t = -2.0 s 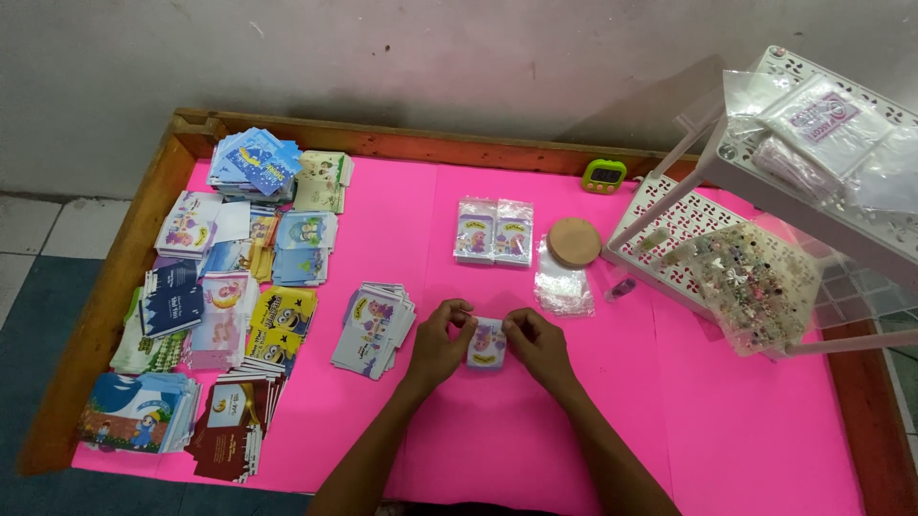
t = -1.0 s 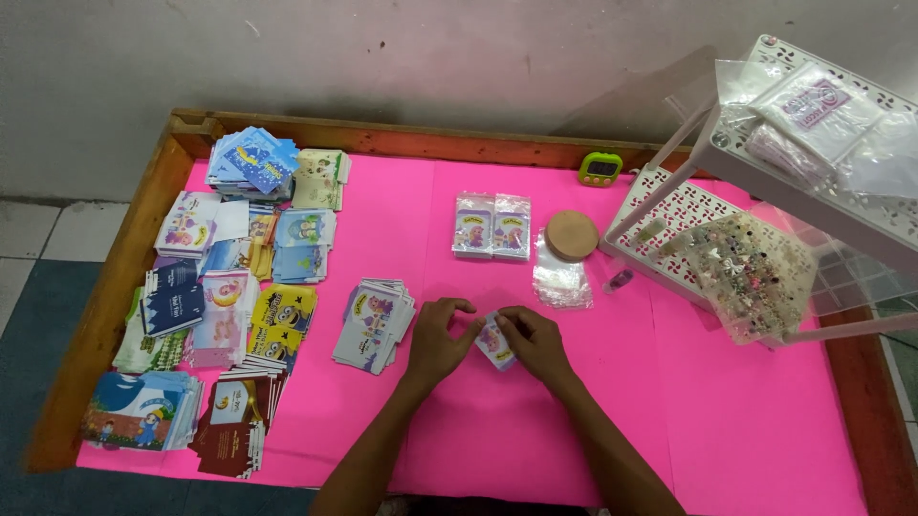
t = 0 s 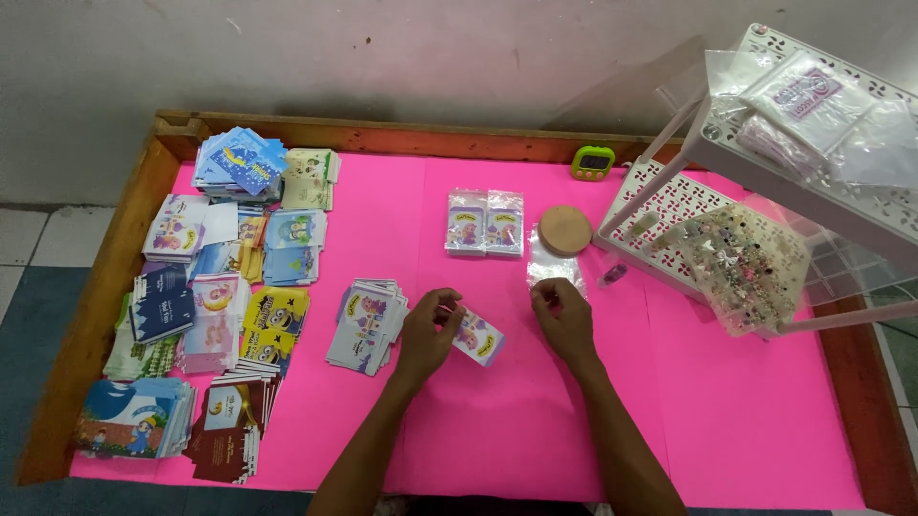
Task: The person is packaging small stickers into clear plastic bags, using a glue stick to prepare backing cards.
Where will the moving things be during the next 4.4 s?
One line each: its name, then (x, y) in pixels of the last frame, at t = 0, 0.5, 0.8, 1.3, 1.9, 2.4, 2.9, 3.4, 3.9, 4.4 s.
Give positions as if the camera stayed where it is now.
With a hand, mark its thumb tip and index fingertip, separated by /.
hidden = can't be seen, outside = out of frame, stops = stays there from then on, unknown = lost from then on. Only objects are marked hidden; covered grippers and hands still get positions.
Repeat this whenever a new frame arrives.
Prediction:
folded purple cartoon card envelope: (478, 337) (487, 345) (487, 345) (487, 345) (487, 345) (481, 339) (497, 319) (482, 327) (485, 319) (495, 316)
small clear plastic bag: (554, 268) (554, 268) (549, 262) (549, 270) (444, 291) (426, 280) (439, 283) (446, 292) (470, 297) (482, 302)
left hand: (460, 310)/(459, 300) (468, 312)/(465, 306) (467, 312)/(465, 310) (470, 309)/(470, 310) (440, 296)/(442, 280) (443, 294)/(438, 282) (441, 294)/(441, 286) (461, 299)/(462, 287) (477, 314)/(458, 284) (483, 316)/(470, 295)
right hand: (536, 296)/(535, 293) (531, 290)/(535, 274) (532, 288)/(544, 268) (534, 292)/(533, 266) (487, 332)/(493, 306) (477, 353)/(479, 318) (505, 317)/(508, 301) (489, 329)/(495, 314) (488, 328)/(496, 303) (501, 318)/(516, 299)

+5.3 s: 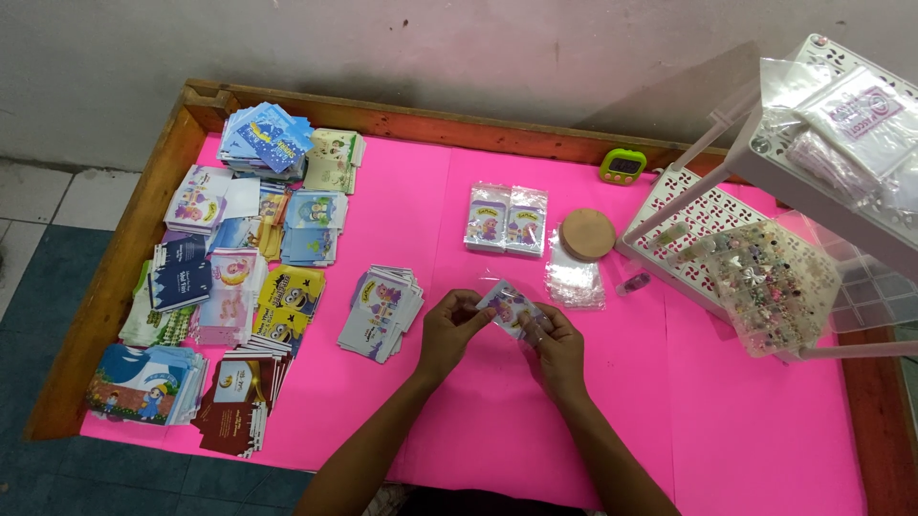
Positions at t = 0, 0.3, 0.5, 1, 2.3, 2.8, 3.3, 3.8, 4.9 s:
folded purple cartoon card envelope: (512, 312) (512, 308) (507, 310) (509, 309) (510, 309) (509, 309) (509, 310) (508, 310) (492, 297)
small clear plastic bag: (511, 301) (514, 301) (513, 303) (513, 305) (514, 309) (515, 311) (514, 312) (513, 312) (493, 296)
left hand: (495, 311)/(484, 301) (500, 312)/(490, 299) (496, 310)/(485, 300) (494, 310)/(489, 300) (487, 303)/(487, 299) (485, 303)/(484, 297) (490, 306)/(488, 302) (490, 305)/(485, 303) (476, 305)/(477, 296)
right hand: (522, 317)/(527, 305) (523, 315)/(534, 305) (515, 321)/(525, 308) (515, 318)/(526, 308) (514, 319)/(528, 306) (516, 322)/(533, 303) (516, 320)/(532, 308) (510, 320)/(526, 307) (564, 300)/(542, 297)

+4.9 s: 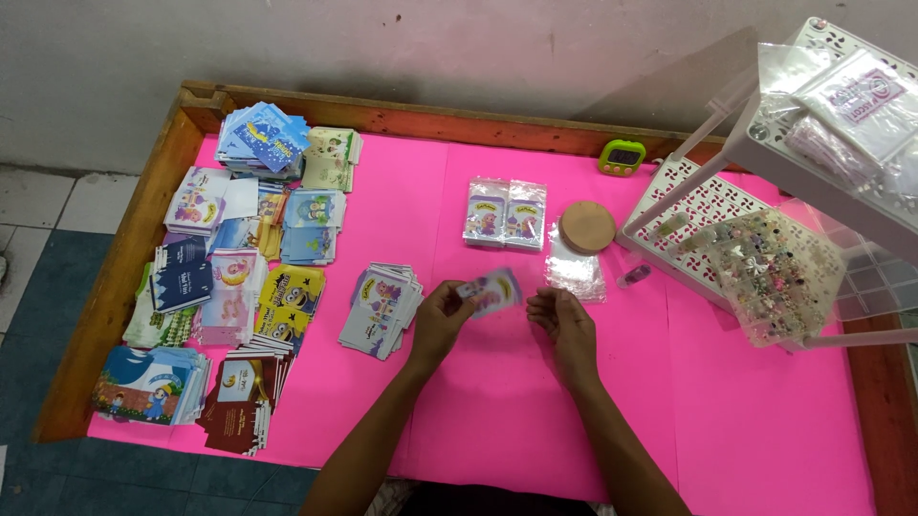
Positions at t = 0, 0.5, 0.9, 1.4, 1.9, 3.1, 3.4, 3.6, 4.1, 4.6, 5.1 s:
folded purple cartoon card envelope: (491, 292) (502, 312) (493, 348) (475, 328) (502, 297) (498, 289) (508, 293) (515, 300) (539, 320) (504, 287) (537, 238)
small clear plastic bag: (492, 291) (503, 302) (493, 346) (475, 328) (502, 300) (498, 292) (508, 295) (515, 301) (539, 320) (504, 283) (540, 231)
left hand: (475, 301)/(476, 291) (513, 325)/(498, 299) (504, 321)/(502, 313) (475, 295)/(474, 294) (509, 314)/(497, 323) (497, 307)/(489, 311) (493, 306)/(489, 304) (496, 309)/(497, 307) (512, 336)/(512, 331) (489, 303)/(485, 301) (495, 315)/(494, 309)
right hand: (564, 294)/(541, 292) (517, 316)/(513, 312) (503, 331)/(497, 339) (503, 333)/(497, 329) (509, 321)/(511, 312) (510, 317)/(515, 304) (503, 320)/(514, 301) (497, 327)/(508, 309) (519, 315)/(530, 301) (506, 319)/(514, 303) (546, 263)/(560, 249)

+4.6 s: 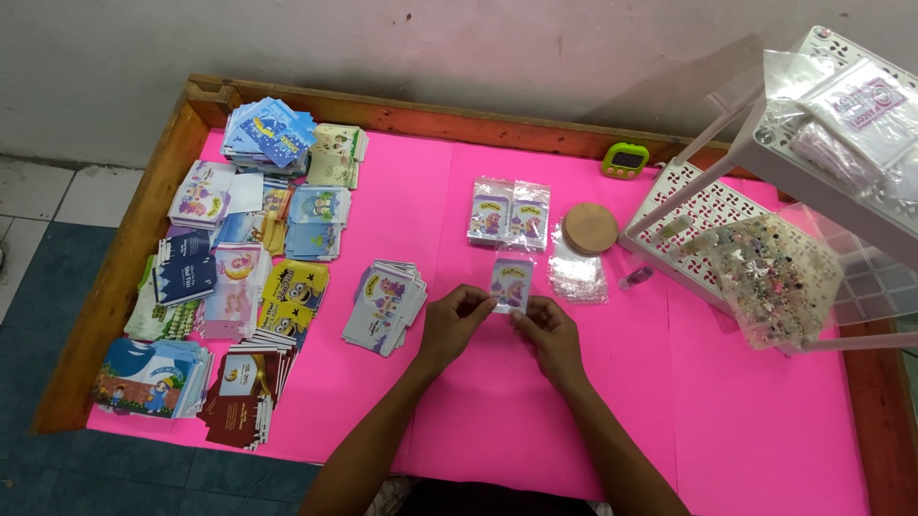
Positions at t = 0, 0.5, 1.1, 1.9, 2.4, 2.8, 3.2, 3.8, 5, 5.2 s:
folded purple cartoon card envelope: (511, 285) (545, 236) (525, 224) stops
small clear plastic bag: (511, 281) (548, 229) (526, 217) stops
left hand: (494, 301)/(490, 299) (501, 313)/(499, 307) (499, 314)/(499, 309) (498, 314)/(499, 308) (499, 313)/(498, 310) (498, 314)/(498, 308) (498, 314)/(498, 309) (484, 298)/(484, 295) (407, 306)/(404, 307) (413, 307)/(410, 304)
right hand: (510, 317)/(518, 302) (552, 262)/(566, 249) (529, 246)/(549, 233) (521, 248)/(515, 241) (517, 248)/(513, 242) (516, 248)/(514, 236) (514, 254)/(514, 235) (503, 285)/(516, 254) (494, 329)/(500, 303) (495, 330)/(500, 304)

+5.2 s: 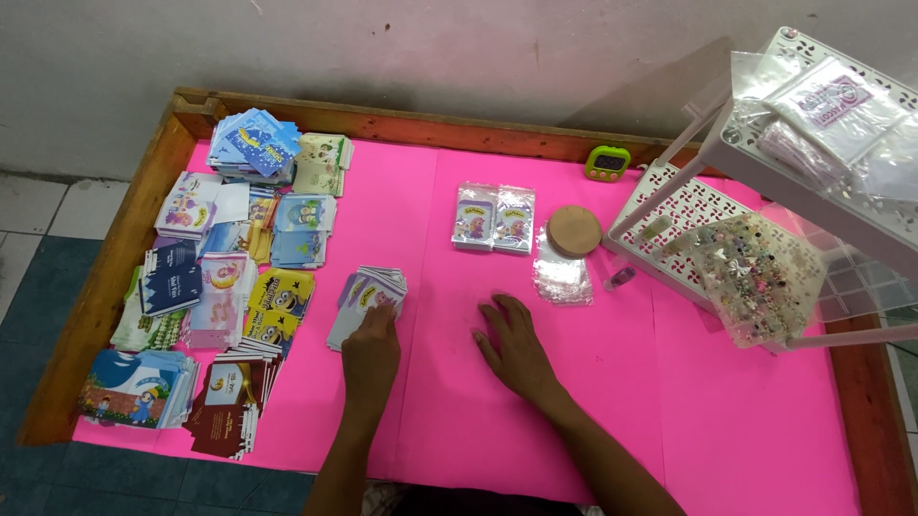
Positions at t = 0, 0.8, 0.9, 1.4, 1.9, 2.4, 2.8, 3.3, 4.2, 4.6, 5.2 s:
cartoon card with white back and flaps: (364, 311) (482, 354) (482, 355) (483, 350) (480, 343) (482, 343) (485, 348) (487, 353) (483, 304) (479, 300) (481, 316)
left hand: (393, 312)/(391, 310) (492, 326)/(488, 322) (490, 331)/(487, 327) (481, 329)/(482, 327) (478, 320)/(480, 320) (478, 318)/(481, 317) (479, 324)/(483, 322) (483, 330)/(485, 326) (483, 310)/(459, 277) (472, 308)/(447, 261) (484, 323)/(484, 303)
right hand: (476, 334)/(481, 308) (497, 319)/(497, 321) (496, 316)/(498, 323) (500, 321)/(506, 313) (508, 313)/(512, 304) (504, 317)/(508, 304) (488, 333)/(497, 303) (496, 334)/(496, 313) (493, 317)/(497, 316) (500, 314)/(504, 320) (595, 280)/(615, 293)

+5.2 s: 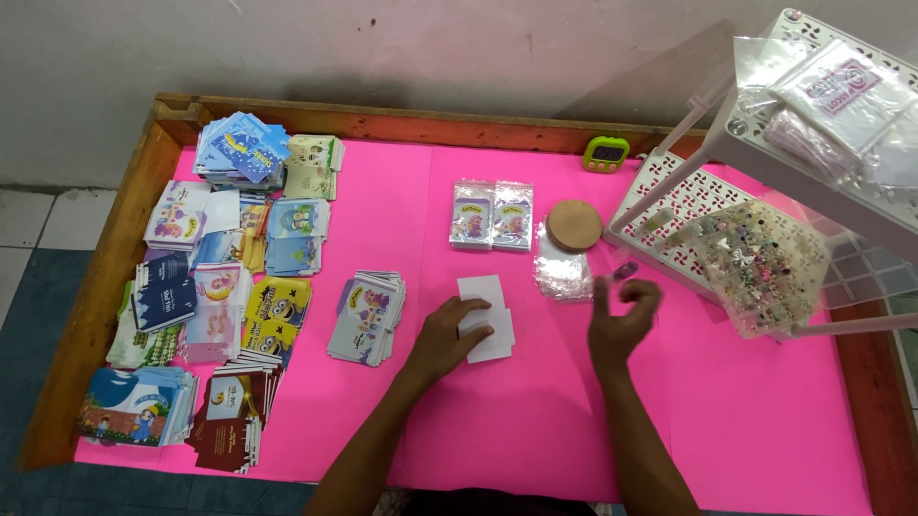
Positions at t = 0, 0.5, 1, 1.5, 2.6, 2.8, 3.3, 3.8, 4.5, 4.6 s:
small purple glue applicator: (622, 272) (628, 274) (510, 325) (491, 357) (525, 336) (522, 325) (495, 358) (501, 356) (524, 320) (526, 330)
left hand: (490, 324)/(488, 304) (473, 318)/(476, 292) (478, 338)/(476, 304) stops
right hand: (601, 276)/(621, 289) (612, 274)/(632, 277) (501, 333)/(509, 317) (480, 361)/(481, 355) (512, 336)/(517, 333) (512, 324)/(515, 319) (483, 362)/(484, 355) (488, 362)/(489, 355) (511, 322)/(514, 313) (512, 331)/(517, 327)

